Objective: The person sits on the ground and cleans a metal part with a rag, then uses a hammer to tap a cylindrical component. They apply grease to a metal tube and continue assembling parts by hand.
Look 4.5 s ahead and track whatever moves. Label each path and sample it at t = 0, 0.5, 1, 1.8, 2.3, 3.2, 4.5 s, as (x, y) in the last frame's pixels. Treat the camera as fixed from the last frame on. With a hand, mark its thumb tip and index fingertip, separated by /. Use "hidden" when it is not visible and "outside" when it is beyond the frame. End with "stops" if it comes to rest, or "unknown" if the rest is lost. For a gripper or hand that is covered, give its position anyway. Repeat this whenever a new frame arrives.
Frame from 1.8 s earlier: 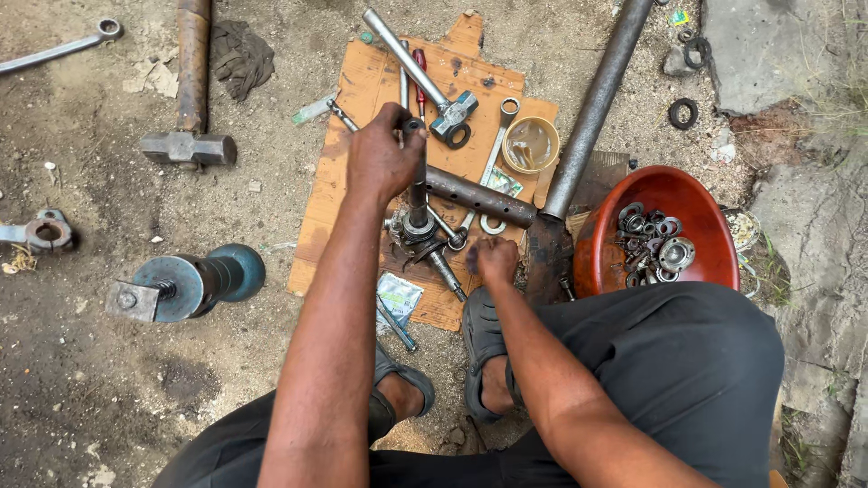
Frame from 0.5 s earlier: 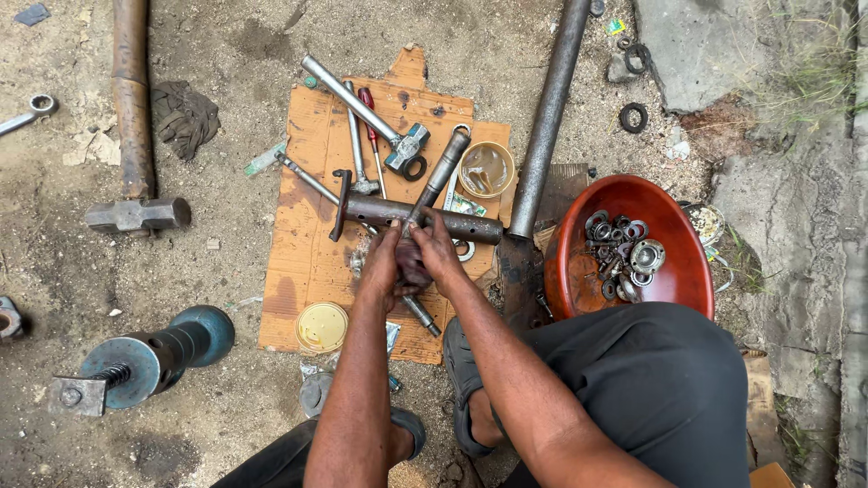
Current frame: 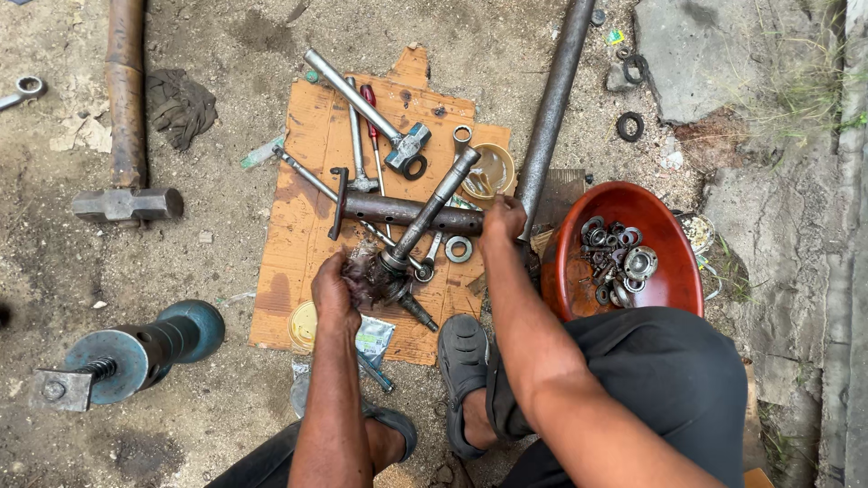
yellow tub of grease: (487, 171) (521, 136) (312, 206) outside outside outside outside
red checked rag: (358, 281) (319, 280) (208, 369) outside outside outside outside
left hand: (344, 251)/(351, 255) (309, 253)/(317, 241) (116, 337)/(115, 252) unknown
right hand: (500, 188)/(499, 190) (530, 152)/(544, 149) (416, 203)/(429, 169) unknown

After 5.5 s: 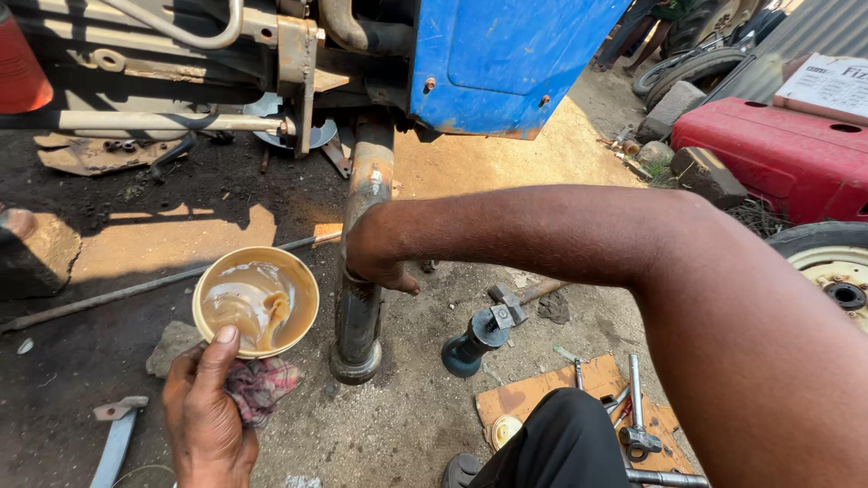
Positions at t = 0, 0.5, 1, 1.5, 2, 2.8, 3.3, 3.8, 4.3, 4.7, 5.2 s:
yellow tub of grease: (255, 302) (252, 303) (250, 303) (252, 301) (243, 301) (236, 299) (246, 304) (249, 303) (255, 296) (269, 298) (253, 300)
left hand: (225, 333)/(229, 335) (222, 336)/(223, 338) (216, 334)/(219, 339) (222, 331)/(219, 341) (212, 329)/(215, 336) (208, 328)/(209, 341) (217, 332)/(223, 339) (218, 332)/(217, 342) (225, 329)/(218, 331) (250, 346)/(216, 321) (242, 349)/(200, 324)
right hand: (425, 294)/(376, 271) (427, 297)/(378, 281) (418, 307)/(374, 285) (418, 305)/(362, 279) (415, 307)/(369, 277) (416, 305)/(357, 266) (416, 315)/(369, 278) (412, 305)/(372, 282) (418, 293)/(372, 268) (369, 377)/(332, 312) (323, 403)/(318, 319)

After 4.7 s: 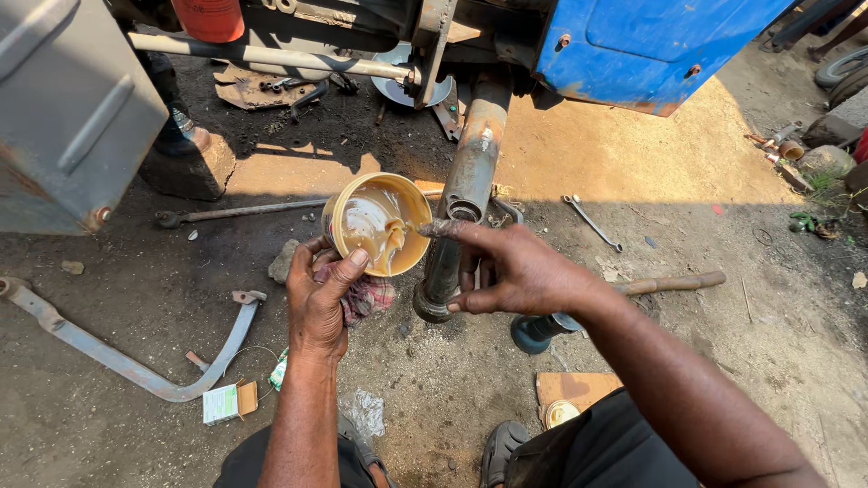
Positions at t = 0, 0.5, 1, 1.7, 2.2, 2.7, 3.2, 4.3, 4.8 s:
yellow tub of grease: (378, 224) (366, 222) (367, 222) (368, 224) (363, 222) (333, 215) (366, 227) (285, 241) (289, 268)
red checked rag: (364, 296) (357, 294) (361, 294) (361, 294) (356, 296) (336, 295) (359, 297) (292, 322) (291, 345)
left hand: (360, 258)/(334, 235) (354, 259)/(322, 234) (362, 263)/(323, 236) (361, 260)/(323, 239) (357, 261)/(319, 240) (320, 255)/(306, 248) (366, 266)/(319, 242) (267, 274)/(266, 269) (267, 295)/(262, 292)
right hand: (452, 310)/(430, 246) (409, 322)/(416, 251) (385, 332)/(394, 231) (408, 311)/(409, 247) (412, 310)/(375, 264) (485, 308)/(440, 260) (405, 305)/(378, 255) (476, 305)/(415, 290) (469, 308)/(404, 288)

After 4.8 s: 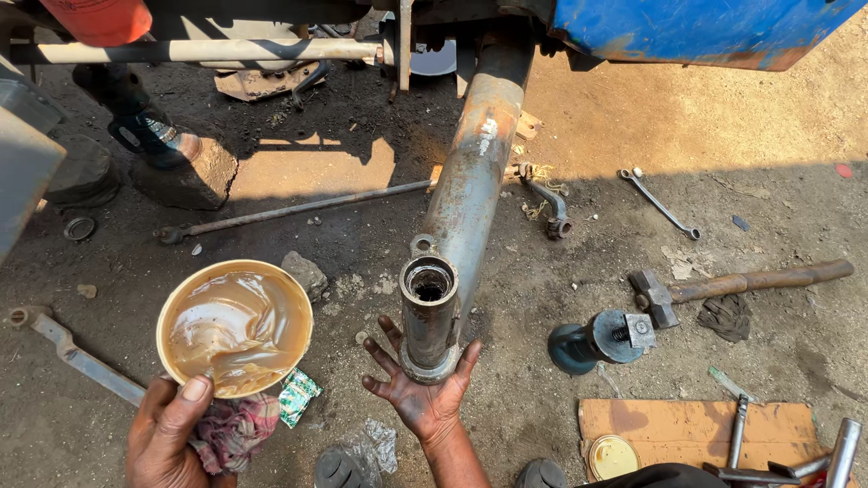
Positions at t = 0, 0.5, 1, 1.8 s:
yellow tub of grease: (235, 328) (234, 339) (251, 334) (262, 333)
red checked rag: (236, 430) (236, 447) (248, 439) (259, 436)
left hand: (194, 377)/(206, 358) (194, 395)/(208, 366) (214, 386)/(216, 355) (227, 382)/(227, 358)

